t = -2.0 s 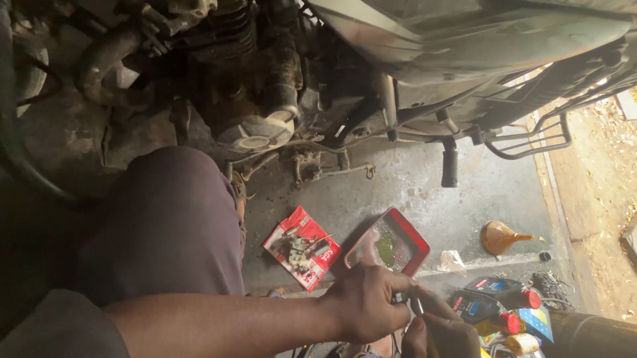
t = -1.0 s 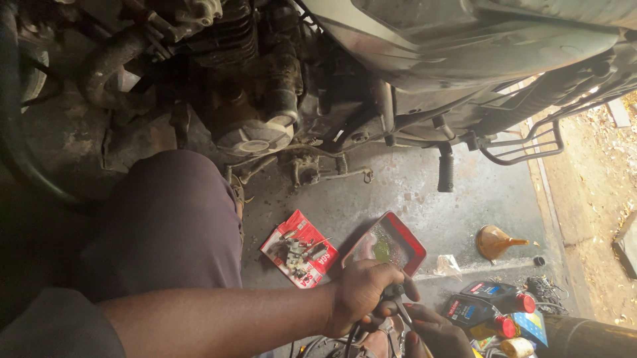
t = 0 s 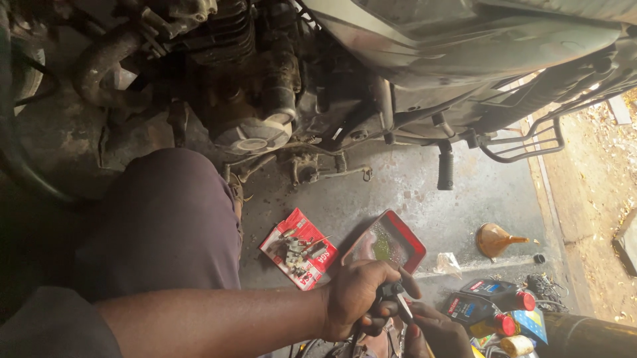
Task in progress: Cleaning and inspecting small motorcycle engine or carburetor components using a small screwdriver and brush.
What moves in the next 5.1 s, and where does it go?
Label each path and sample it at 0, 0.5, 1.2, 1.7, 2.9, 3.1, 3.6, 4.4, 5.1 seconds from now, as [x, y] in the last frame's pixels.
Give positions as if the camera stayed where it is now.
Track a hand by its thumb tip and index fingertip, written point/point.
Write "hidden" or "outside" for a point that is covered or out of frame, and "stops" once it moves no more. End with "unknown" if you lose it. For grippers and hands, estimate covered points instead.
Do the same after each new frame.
left hand: [392, 277]/[413, 295] [397, 280]/[419, 301] [396, 281]/[426, 304] [393, 283]/[414, 304] [394, 286]/[422, 304] [396, 286]/[423, 304] [394, 285]/[420, 303] [395, 287]/[426, 308] [395, 295]/[426, 313]
right hand: [411, 322]/[402, 317] [415, 326]/[420, 318] [408, 322]/[404, 312] [407, 320]/[397, 317] [411, 316]/[394, 307] [414, 320]/[398, 304] [409, 318]/[390, 301] [415, 320]/[406, 320] [412, 329]/[415, 323]

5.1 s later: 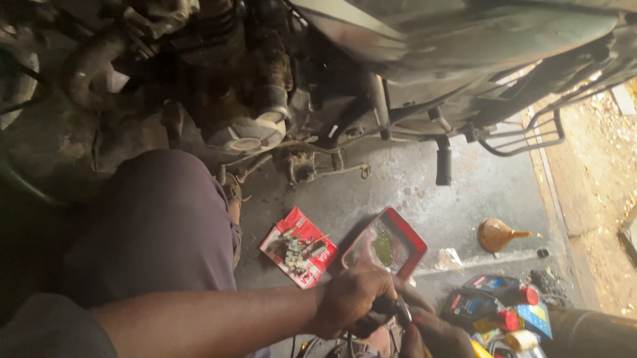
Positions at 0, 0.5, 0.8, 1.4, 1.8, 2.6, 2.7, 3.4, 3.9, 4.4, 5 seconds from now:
small brush with yellow wooden handle: [413, 327] [411, 329] [414, 331] [425, 327] [426, 328] [413, 324] [404, 323] [396, 321] [398, 321] [403, 322] [412, 325]
small dark carburetor part with black hose: [385, 304] [384, 304] [387, 305] [390, 291] [391, 290] [384, 290] [381, 289] [380, 289] [380, 286] [382, 287] [383, 296]
left hand: [391, 294]/[422, 311] [392, 294]/[426, 316] [395, 292]/[428, 315] [393, 278]/[415, 297] [405, 269]/[406, 292] [395, 273]/[399, 290] [393, 273]/[395, 290] [388, 270]/[390, 282] [386, 269]/[391, 281] [389, 268]/[394, 282] [399, 261]/[399, 282]
right hand: [412, 327]/[414, 321] [413, 329]/[403, 317] [416, 326]/[420, 311] [414, 323]/[405, 310] [421, 327]/[413, 319] [405, 323]/[397, 305] [399, 323]/[396, 313] [387, 317]/[377, 307] [388, 316]/[378, 298] [403, 315]/[405, 312] [401, 314]/[392, 307]

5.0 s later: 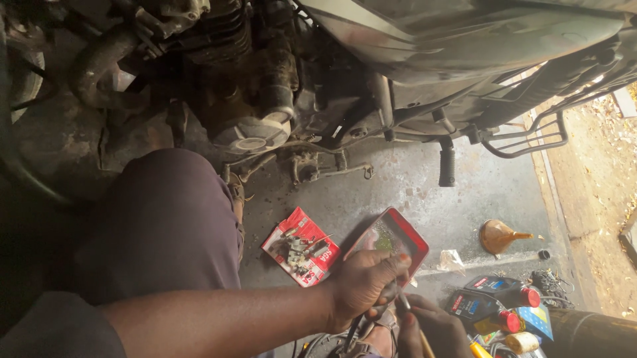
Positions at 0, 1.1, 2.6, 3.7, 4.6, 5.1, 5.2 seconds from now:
small brush with yellow wooden handle: [415, 323] [413, 326] [402, 327] [402, 326] [396, 325] [388, 320] [385, 324]
small dark carburetor part with black hose: [388, 292] [385, 293] [382, 304] [378, 301] [378, 305] [377, 299] [377, 300]
left hand: [405, 258]/[405, 279] [397, 271]/[397, 290] [403, 286]/[395, 301] [399, 283]/[395, 299] [387, 298]/[389, 284] [385, 258]/[376, 284] [384, 257]/[376, 283]
right hand: [404, 312]/[396, 305] [411, 325]/[414, 314] [397, 319]/[405, 320] [398, 316]/[404, 317] [391, 323]/[390, 317] [376, 306]/[379, 300] [366, 310]/[383, 301]

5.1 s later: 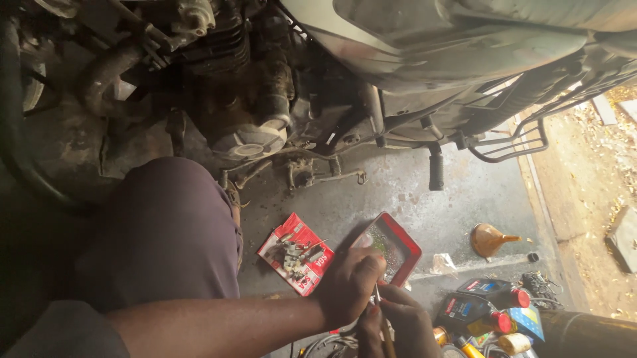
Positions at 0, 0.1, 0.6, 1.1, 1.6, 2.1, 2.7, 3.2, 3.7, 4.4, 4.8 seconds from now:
small brush with yellow wooden handle: [382, 318] [379, 322] [382, 318] [391, 314] [382, 317] [381, 317] [379, 316] [381, 318] [398, 314] [409, 311] [408, 319]
small dark carburetor part with black hose: [371, 297] [371, 298] [368, 299] [366, 290] hidden hidden hidden hidden [381, 280] [385, 282] [383, 293]
left hand: [378, 257]/[370, 283] [377, 256]/[370, 282] [377, 256]/[372, 275] [374, 252]/[365, 273] [378, 255]/[364, 276] [378, 253]/[366, 276] [376, 252]/[361, 272] [379, 251]/[367, 273] [386, 242]/[384, 279] [392, 247]/[389, 280] [402, 269]/[398, 293]
right hand: [371, 306]/[373, 299] [361, 309]/[377, 300] [361, 307]/[370, 297] [386, 303]/[387, 299] [371, 298]/[370, 293] [373, 302]/[384, 296] [365, 303]/[355, 292] [367, 303]/[360, 288] [393, 301]/[394, 293] [404, 295]/[406, 290] [406, 319]/[404, 316]

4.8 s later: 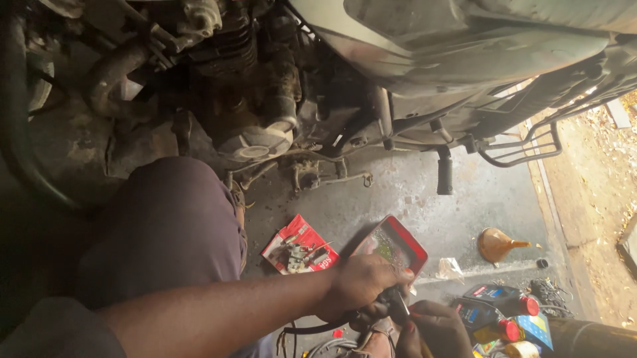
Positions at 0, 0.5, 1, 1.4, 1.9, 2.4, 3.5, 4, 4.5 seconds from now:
small brush with yellow wooden handle: [411, 324] [415, 328] [413, 330] [414, 332] [415, 331] [417, 327] [384, 325] [416, 329] [442, 331]
small dark carburetor part with black hose: [388, 297] [388, 300] [387, 302] [387, 305] [387, 305] [388, 306] [363, 281] [358, 264] [382, 285]
left hand: [409, 274]/[404, 299] [411, 276]/[405, 303] [409, 273]/[402, 303] [412, 278]/[405, 308] [413, 278]/[407, 313] [412, 275]/[406, 312] [397, 215]/[395, 255] [396, 195]/[396, 234] [410, 237]/[403, 283]
right hand: [410, 324]/[407, 321] [413, 324]/[408, 313] [411, 326]/[406, 327] [412, 325]/[409, 325] [417, 329]/[417, 321] [420, 325]/[416, 318] [393, 323]/[398, 322] unknown

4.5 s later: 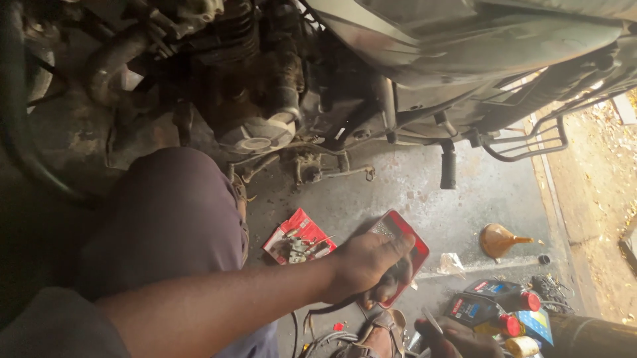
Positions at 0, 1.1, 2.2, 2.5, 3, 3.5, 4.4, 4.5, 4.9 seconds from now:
small brush with yellow wooden handle: [441, 331] [414, 324] [415, 330] [413, 327] [404, 326] [403, 324] [398, 318] [411, 312] [404, 312]
small dark carburetor part with black hose: [383, 283] [388, 304] [391, 303] [390, 301] [389, 296] [389, 287] [387, 281] [392, 282] [386, 283]
left hand: [412, 235]/[403, 281] [411, 269]/[399, 315] [412, 267]/[404, 312] [412, 268]/[402, 310] [403, 256]/[402, 294] [396, 245]/[402, 278] [388, 246]/[392, 281] [394, 245]/[395, 282] [388, 251]/[392, 287]
right hand: [422, 322]/[429, 330] [413, 319]/[418, 313] [416, 330]/[413, 322] [414, 328]/[410, 322] [398, 315]/[399, 299] [391, 306]/[391, 287] [395, 309]/[397, 290] [397, 297]/[391, 276] [397, 299]/[401, 283]

